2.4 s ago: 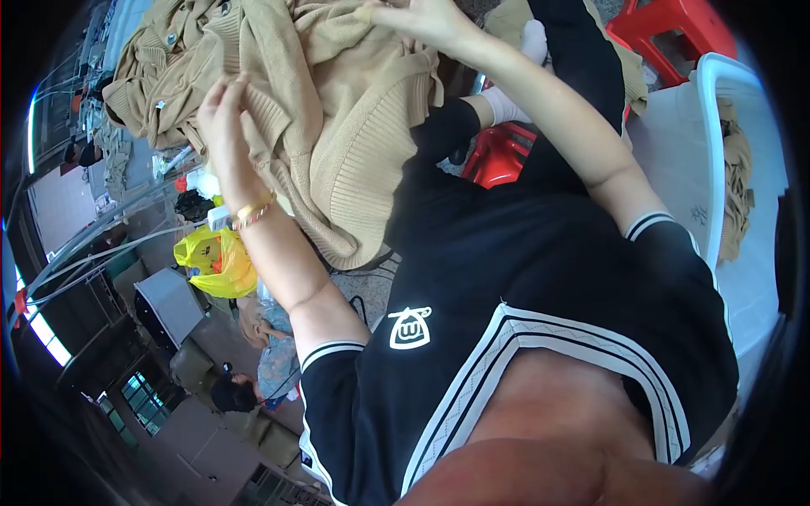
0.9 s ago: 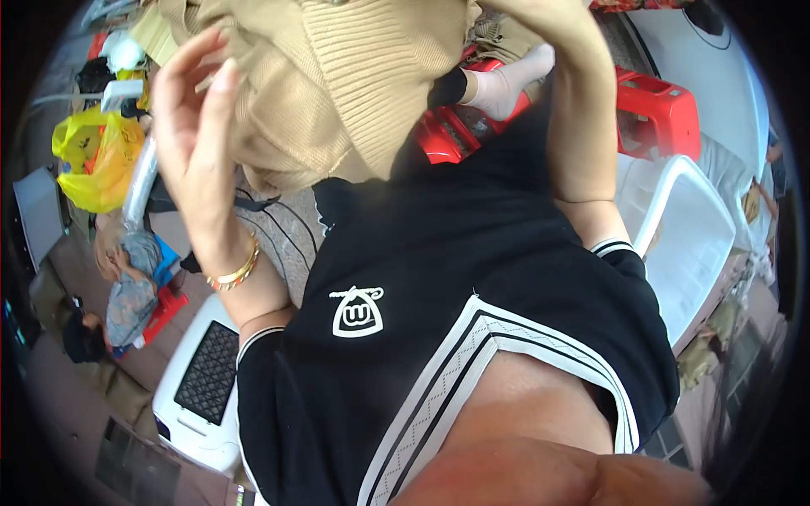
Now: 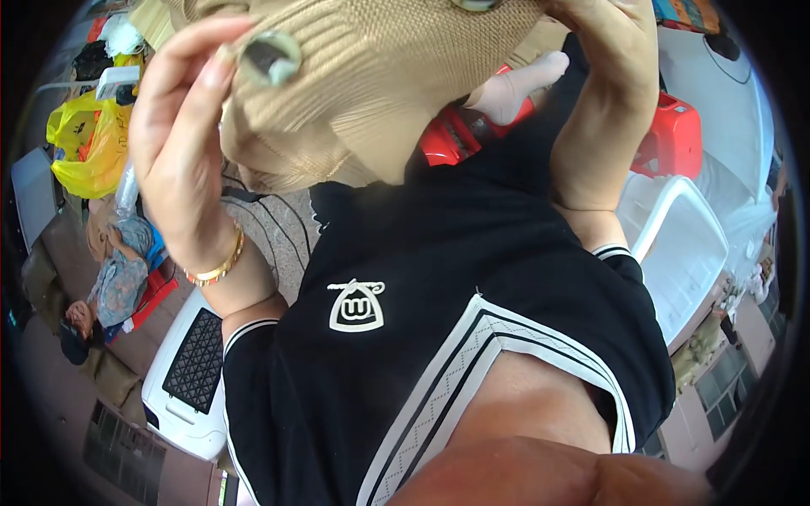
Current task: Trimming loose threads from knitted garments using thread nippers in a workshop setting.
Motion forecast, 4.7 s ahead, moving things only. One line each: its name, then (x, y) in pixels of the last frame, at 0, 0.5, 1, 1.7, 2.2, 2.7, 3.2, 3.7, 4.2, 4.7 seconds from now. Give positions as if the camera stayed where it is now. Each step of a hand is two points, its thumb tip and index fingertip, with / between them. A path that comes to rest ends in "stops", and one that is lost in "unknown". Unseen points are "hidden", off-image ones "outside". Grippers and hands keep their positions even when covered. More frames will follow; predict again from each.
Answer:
beige knitted cardigan: (354, 82) (335, 110) (333, 122) (336, 125) (339, 125) (337, 116) (344, 103) (342, 105) (338, 115) (333, 111)
metal thread nippers: hidden (381, 36) (334, 70) (314, 73) (311, 69) (334, 46) (334, 25) (335, 26) (332, 60) (318, 44)
left hand: (210, 63)/(233, 24) (266, 98)/(251, 79) (294, 84)/(279, 73) (287, 98)/(262, 81) (304, 101)/(273, 75) (306, 97)/(281, 66) (306, 74)/(282, 58) (293, 64)/(280, 56) (287, 62)/(273, 56) (275, 61)/(264, 53)
right hand: outside (366, 49)/(352, 2) (364, 83)/(329, 50) (332, 55)/(347, 45) (337, 50)/(322, 38) (326, 63)/(289, 32) (307, 50)/(319, 28) (305, 59)/(318, 28) (365, 60)/(344, 30) (337, 54)/(316, 18)

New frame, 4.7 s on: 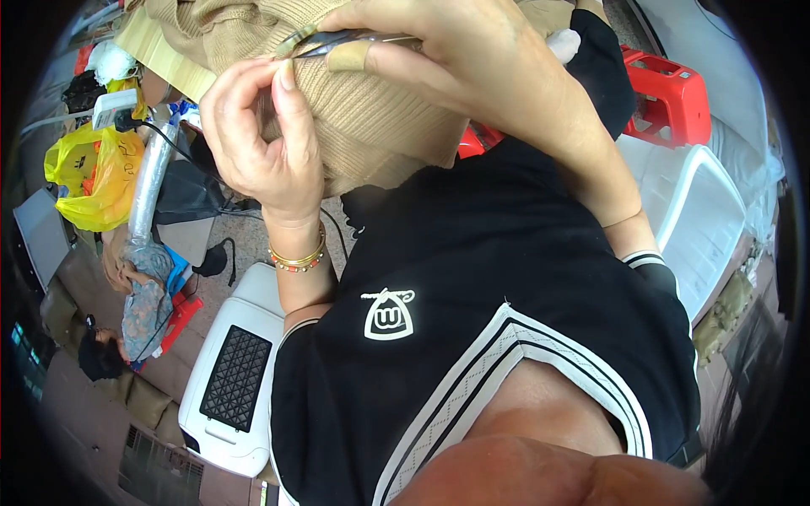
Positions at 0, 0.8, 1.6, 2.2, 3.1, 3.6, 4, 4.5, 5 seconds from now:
beige knitted cardigan: (361, 114) (359, 117) (331, 109) (355, 124) (363, 111) (355, 112) (358, 102) (350, 113) (348, 115)
metal thread nippers: (344, 42) (319, 45) (448, 106) (424, 77) (366, 16) (332, 15) outside (332, 33) (313, 33)
left hand: (288, 68)/(275, 61) (295, 70)/(280, 62) (229, 181)/(211, 158) (318, 73)/(288, 57) (299, 76)/(279, 69) (274, 64)/(268, 60) (259, 51)/(255, 44) (249, 42)/(246, 38) (254, 51)/(251, 42)
right hand: (367, 50)/(337, 14) (361, 47)/(345, 18) (433, 130)/(400, 105) (415, 102)/(385, 64) (358, 45)/(324, 4) (328, 23)/(298, 4) (315, 20)/outside (350, 39)/outside (396, 48)/(391, 27)

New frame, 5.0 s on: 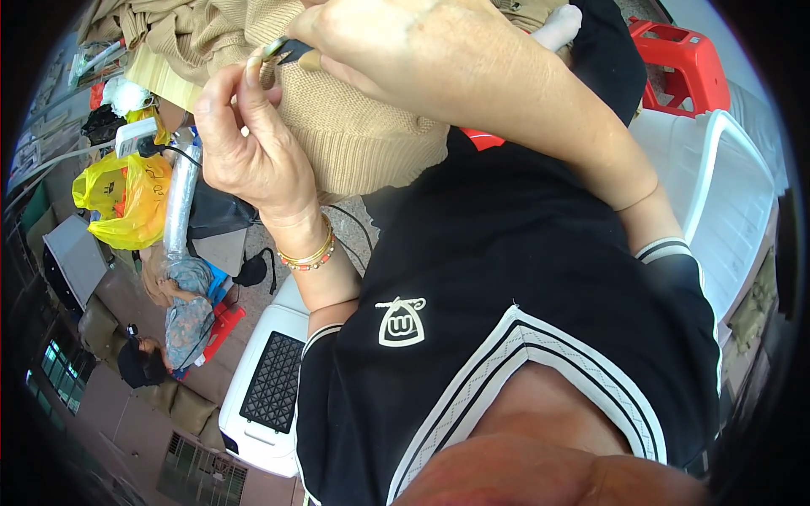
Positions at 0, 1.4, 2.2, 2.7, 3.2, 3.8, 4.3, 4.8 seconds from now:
beige knitted cardigan: (348, 120) (336, 114) (352, 129) (348, 113) (372, 102) (372, 102) (357, 117) (355, 117)
metal thread nippers: (294, 51) (459, 73) (360, 71) (362, 36) (365, 3) (393, 15) (359, 24) (313, 50)
left hand: (249, 73)/(245, 66) (299, 209)/(295, 198) (258, 106)/(248, 83) (261, 82)/(252, 68) (309, 73)/(291, 50) (318, 67)/(312, 46) (264, 87)/(260, 72) (264, 78)/(255, 62)
right hand: (374, 50)/(366, 31) (459, 119)/(416, 96) (364, 84)/(320, 62) (332, 26)/outside (381, 14)/outside (372, 45)/(334, 5) (363, 46)/(320, 18) (338, 44)/(308, 19)

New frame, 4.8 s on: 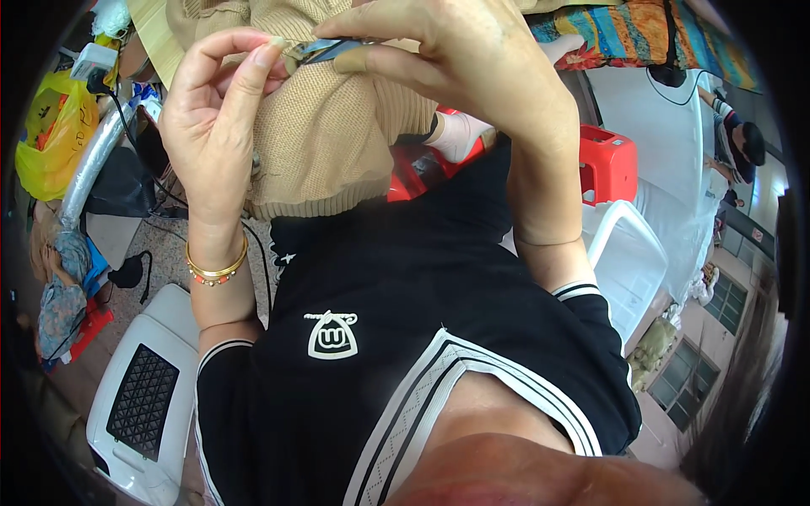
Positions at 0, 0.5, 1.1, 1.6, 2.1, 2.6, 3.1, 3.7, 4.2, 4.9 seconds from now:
beige knitted cardigan: (323, 126) (320, 127) (322, 128) (339, 96) (326, 121) (294, 153) (303, 103) (313, 116) (321, 128) (334, 128)
metal thread nippers: (332, 48) (327, 41) (334, 43) outside outside outside outside (426, 54) (358, 58) (375, 40)
left hand: (266, 52)/(267, 33) (271, 46)/(270, 24) (269, 51)/(259, 21) (284, 158)/(320, 110) (227, 205)/(229, 165) (218, 327)/(175, 305) (173, 186)/(166, 162) (275, 81)/(268, 56) (288, 58)/(287, 40) (302, 86)/(286, 60)
right hand: (355, 54)/(345, 20) (340, 53)/(322, 21) (350, 58)/(338, 28) outside outside outside unknown

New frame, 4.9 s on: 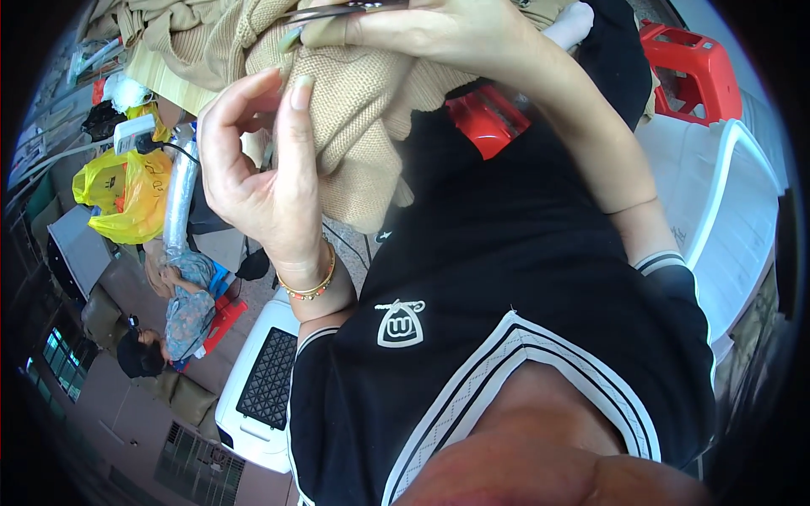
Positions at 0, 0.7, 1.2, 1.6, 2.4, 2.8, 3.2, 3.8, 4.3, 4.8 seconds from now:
beige knitted cardigan: (354, 114) (353, 103) (342, 117) (345, 117) (350, 127) (342, 102) (402, 90) (332, 114) (333, 116) (343, 117)
metal thread nippers: (342, 10) (349, 2) (332, 40) (317, 39) (324, 48) (437, 80) (424, 68) (409, 55) (390, 34) (358, 32)
left hand: (305, 87)/(273, 74) (290, 56)/(279, 61) (264, 62)/(263, 64) (266, 67)/(260, 69) (284, 75)/(273, 83) (346, 152)/(301, 140) (363, 46)/(340, 11) (244, 115)/(208, 81) (284, 78)/(287, 22) (292, 62)/(287, 29)
right hand: (334, 26)/(320, 15) (327, 34)/(327, 31) (378, 48)/(353, 11) (365, 47)/(376, 30) (370, 46)/(374, 32) (448, 84)/(418, 51) (488, 11)/outside (406, 89)/(356, 42) (355, 80)/(322, 12) (345, 49)/(313, 23)

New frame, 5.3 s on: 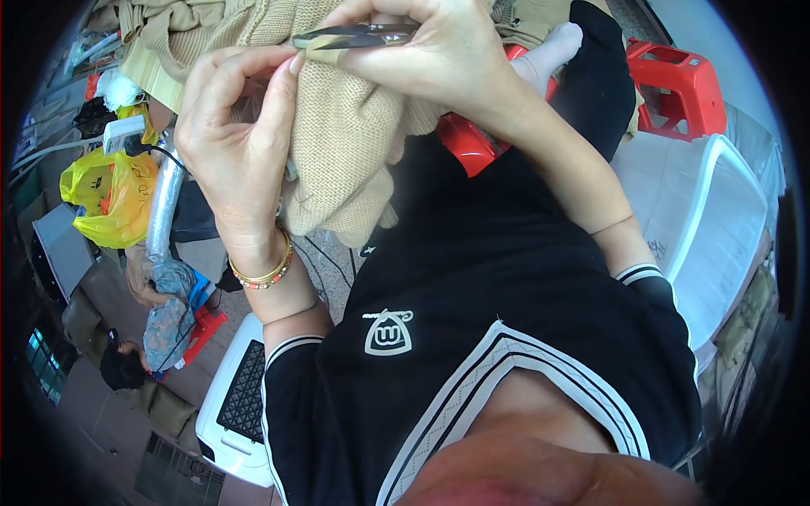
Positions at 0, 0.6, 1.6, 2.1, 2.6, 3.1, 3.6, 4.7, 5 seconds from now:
beige knitted cardigan: (342, 126) (348, 106) (342, 113) (356, 117) (366, 122) (344, 114) (352, 114) (390, 17) (338, 39)
metal thread nippers: (357, 37) (360, 7) (350, 29) (372, 28) (383, 33) (343, 24) (341, 27) (324, 97) (351, 106)
left hand: (297, 59)/(287, 48) (286, 53)/(275, 48) (274, 59)/(266, 52) (290, 49)/(282, 42) (302, 43)/(293, 36) (277, 51)/(266, 46) (282, 52)/(265, 50) outside outside
right hand: (336, 46)/(329, 21) (347, 28)/(328, 24) (357, 34)/(352, 11) (381, 29)/(377, 9) (404, 42)/(400, 6) (374, 35)/(372, 1) (384, 35)/outside (353, 118)/(326, 67) (371, 127)/(345, 74)

